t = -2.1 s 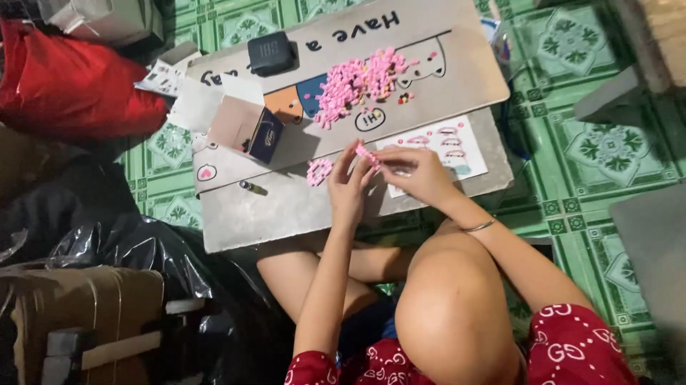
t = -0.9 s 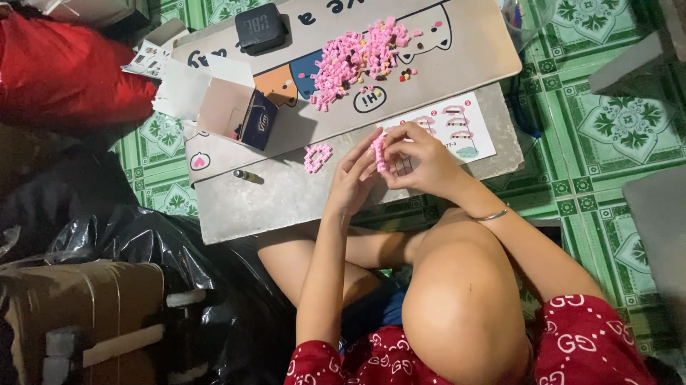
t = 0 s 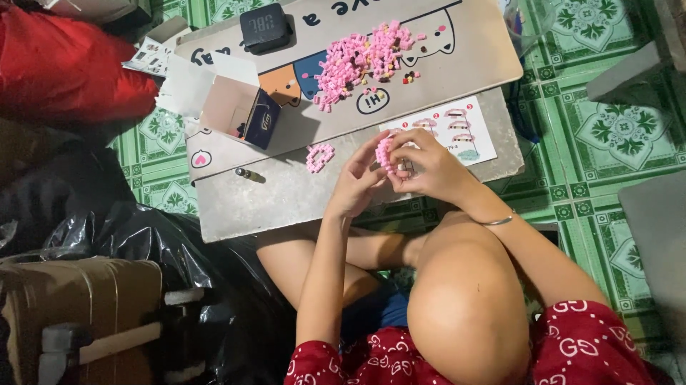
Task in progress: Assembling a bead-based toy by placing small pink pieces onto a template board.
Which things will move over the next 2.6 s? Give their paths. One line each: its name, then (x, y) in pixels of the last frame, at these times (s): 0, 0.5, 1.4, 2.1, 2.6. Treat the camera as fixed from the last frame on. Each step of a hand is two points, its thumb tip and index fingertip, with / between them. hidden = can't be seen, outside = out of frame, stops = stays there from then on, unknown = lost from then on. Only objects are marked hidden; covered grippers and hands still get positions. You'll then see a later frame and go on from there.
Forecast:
left hand: (389, 169)/(384, 131) (390, 180)/(391, 135) (383, 171)/(381, 130) (379, 158)/(385, 131) (390, 159)/(393, 134)

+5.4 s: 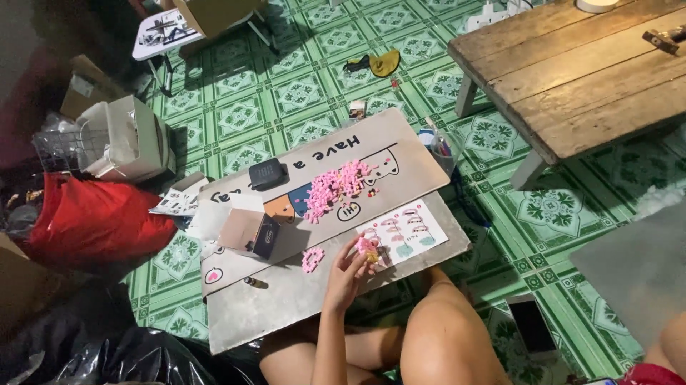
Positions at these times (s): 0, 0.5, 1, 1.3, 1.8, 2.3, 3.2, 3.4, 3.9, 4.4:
solid pink bead piece with yellow feet: (367, 248) (367, 250) (362, 246) (357, 241) (359, 246) (366, 253) (373, 259) (374, 260) (370, 260) (361, 257)
pink bead ring with yellow feet: (370, 247) (370, 249) (365, 245) (360, 241) (362, 246) (368, 253) (377, 260) (377, 260) (380, 256) (378, 248)
left hand: (364, 255)/(361, 235) (365, 257)/(361, 237) (359, 252)/(355, 235) (359, 248)/(350, 228) (362, 253)/(353, 235) (369, 256)/(361, 238) (372, 260)/(368, 249) (372, 261)/(368, 251) (369, 262)/(366, 251) (352, 256)/(356, 245)

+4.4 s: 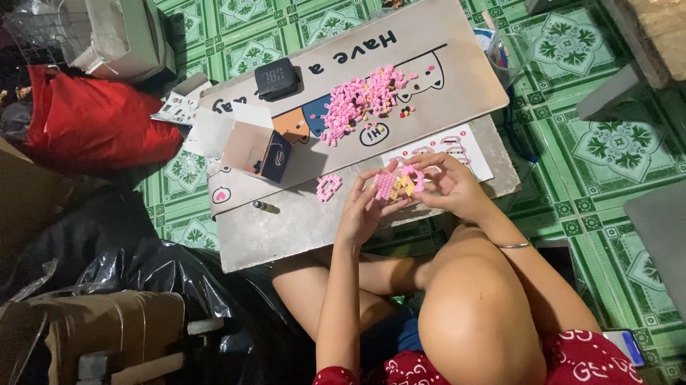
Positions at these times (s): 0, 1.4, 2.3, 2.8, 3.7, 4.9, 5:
solid pink bead piece with yellow feet: (386, 187) (355, 182) (375, 186) (377, 191) stops
pink bead ring with yellow feet: (409, 180) hidden (412, 155) stops
left hand: (375, 186)/(381, 173) (350, 192)/(344, 172) (379, 200)/(365, 177) stops
right hand: (414, 197)/(416, 167) (385, 178)/(384, 174) (423, 162)/(421, 156) (412, 171)/(410, 167) (410, 163)/(409, 155) (398, 173)/(396, 171) (396, 176)/(396, 175)

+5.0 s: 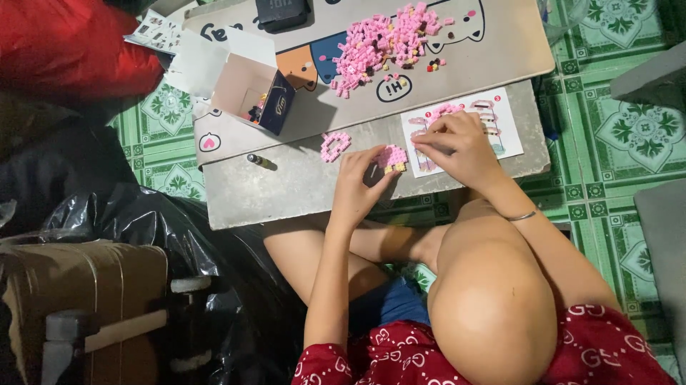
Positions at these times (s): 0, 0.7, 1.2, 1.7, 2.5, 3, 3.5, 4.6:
right hand: (417, 143)/(418, 141) (410, 150)/(411, 148) (407, 151)/(411, 149) (407, 152)/(411, 153) (409, 149)/(409, 149) (486, 279)/(463, 286) unknown

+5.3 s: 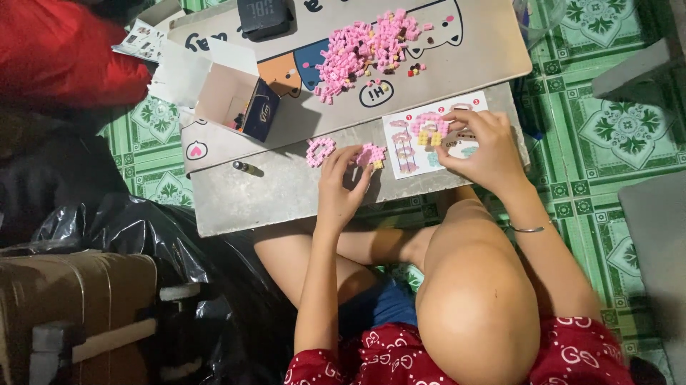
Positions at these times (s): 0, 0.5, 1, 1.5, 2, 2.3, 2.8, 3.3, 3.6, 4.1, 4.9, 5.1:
pink bead ring with yellow feet: (430, 128) (440, 135) (461, 171) (448, 172) (449, 175) (444, 177) (450, 177) (453, 167) (456, 162) (454, 166) (454, 171) (453, 171)
left hand: (371, 166)/(362, 146) (389, 182)/(389, 168) (469, 180)/(466, 174) (460, 187)/(454, 176) (460, 193)/(456, 175) (456, 180)/(454, 167) (462, 177)/(460, 167) (467, 188)/(457, 170) (461, 178)/(456, 169) (454, 181)/(452, 171) (457, 186)/(448, 176) (456, 187)/(448, 176)
right hand: (437, 149)/(443, 121) (444, 159)/(455, 130) (471, 193)/(483, 157) (464, 180)/(464, 176) (460, 182)/(463, 177) (457, 183)/(458, 173) (464, 183)/(462, 171) (468, 172)/(469, 164) (466, 176)/(468, 167) (464, 177)/(465, 170) stops

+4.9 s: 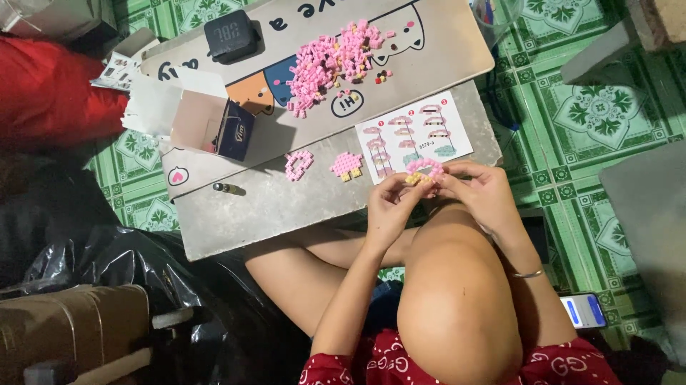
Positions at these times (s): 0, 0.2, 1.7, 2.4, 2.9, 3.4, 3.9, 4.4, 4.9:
pink bead ring with yellow feet: (423, 171) (423, 172) (422, 165) (419, 164) (433, 173) (431, 174) (413, 163) (423, 156) (424, 164)
left hand: (429, 186)/(420, 177) (429, 187)/(420, 177) (429, 179)/(419, 181) (426, 178)/(417, 179) (446, 186)/(440, 180) (442, 185)/(436, 184) (411, 211)/(415, 204) (420, 173)/(413, 151) (428, 186)/(416, 158)
right hand: (440, 176)/(439, 171) (439, 178)/(437, 172) (440, 176)/(438, 173) (435, 176)/(438, 169) (454, 183)/(455, 178) (451, 185)/(451, 179) (436, 159)/(437, 157) (421, 158)/(424, 151) (422, 170)/(429, 157)

